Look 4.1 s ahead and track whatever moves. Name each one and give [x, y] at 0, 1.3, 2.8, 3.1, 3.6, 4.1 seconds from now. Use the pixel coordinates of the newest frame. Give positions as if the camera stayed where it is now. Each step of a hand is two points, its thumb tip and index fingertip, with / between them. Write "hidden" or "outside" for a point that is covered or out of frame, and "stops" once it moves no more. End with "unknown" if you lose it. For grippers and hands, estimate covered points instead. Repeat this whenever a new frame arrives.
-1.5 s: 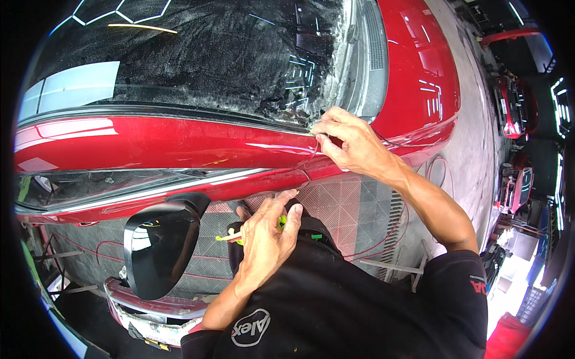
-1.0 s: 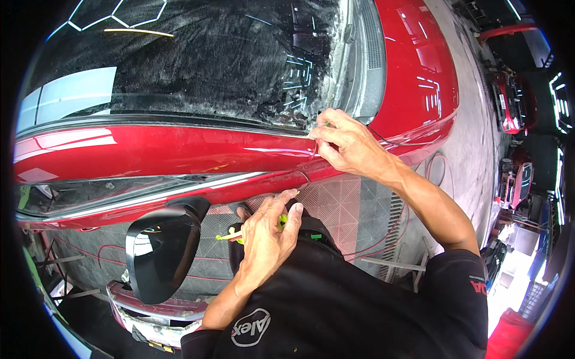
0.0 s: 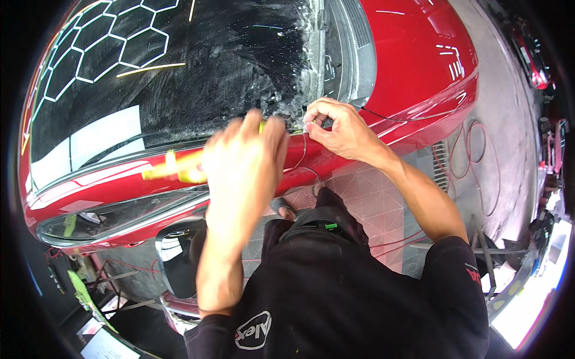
crumpled yellow-green masking tape: [193, 167] [214, 91] [218, 91] [215, 97] [217, 101] [273, 147]
left hand: [281, 139]/[274, 132] [283, 129]/[284, 114] [288, 126]/[287, 117] [290, 127]/[288, 116] [294, 93]/[295, 88] [199, 187]/[268, 81]
right hand: [310, 127]/[312, 123] [307, 125]/[309, 123] [308, 125]/[311, 121] [307, 127]/[310, 122] [307, 125]/[310, 120] [362, 144]/[299, 114]

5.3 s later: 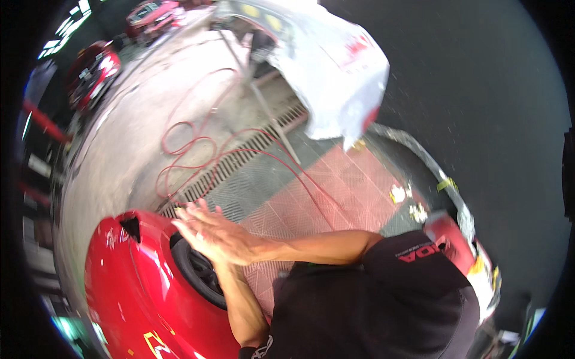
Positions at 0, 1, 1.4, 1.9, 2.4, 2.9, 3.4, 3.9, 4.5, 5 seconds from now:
left hand: [177, 226]/[182, 208] [227, 107]/[238, 110] [212, 97]/[213, 102] [207, 129]/[207, 134] [179, 153]/[180, 155] [164, 91]/[164, 96] [165, 89]/[165, 91] [191, 40]/[190, 43] outside [236, 3]/[238, 3]
right hand: [193, 243]/[184, 211] [307, 152]/[309, 144] [398, 178]/[403, 181] [339, 110]/[343, 113] [273, 132]/[277, 136] [217, 86]/[221, 90] [194, 35]/[195, 33] [229, 7]/outside outside outside

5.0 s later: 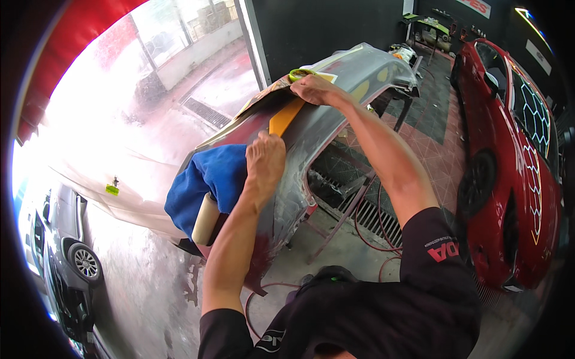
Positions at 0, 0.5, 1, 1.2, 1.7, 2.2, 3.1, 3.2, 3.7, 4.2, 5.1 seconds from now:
yellow plastic scraper: [285, 118] [306, 186] [472, 161] [485, 155] [458, 115] [472, 94] [506, 86] [510, 89] [515, 98] [515, 100] [511, 87]
left hand: [272, 144]/[270, 145] [281, 234]/[282, 239] [441, 197]/[439, 190] [467, 183]/[465, 178] [464, 124]/[465, 126] [477, 96]/[476, 101] [509, 91]/[511, 93] [512, 95]/[515, 98] [515, 104]/[517, 107] [514, 106]/[517, 108] [512, 91]/[515, 91]
right hand: [293, 87]/[298, 95] [328, 95]/[316, 97] [473, 153]/[472, 149] [479, 148]/[482, 145] [475, 127]/[474, 125] [480, 107]/[481, 104] [514, 114]/[514, 115] stops

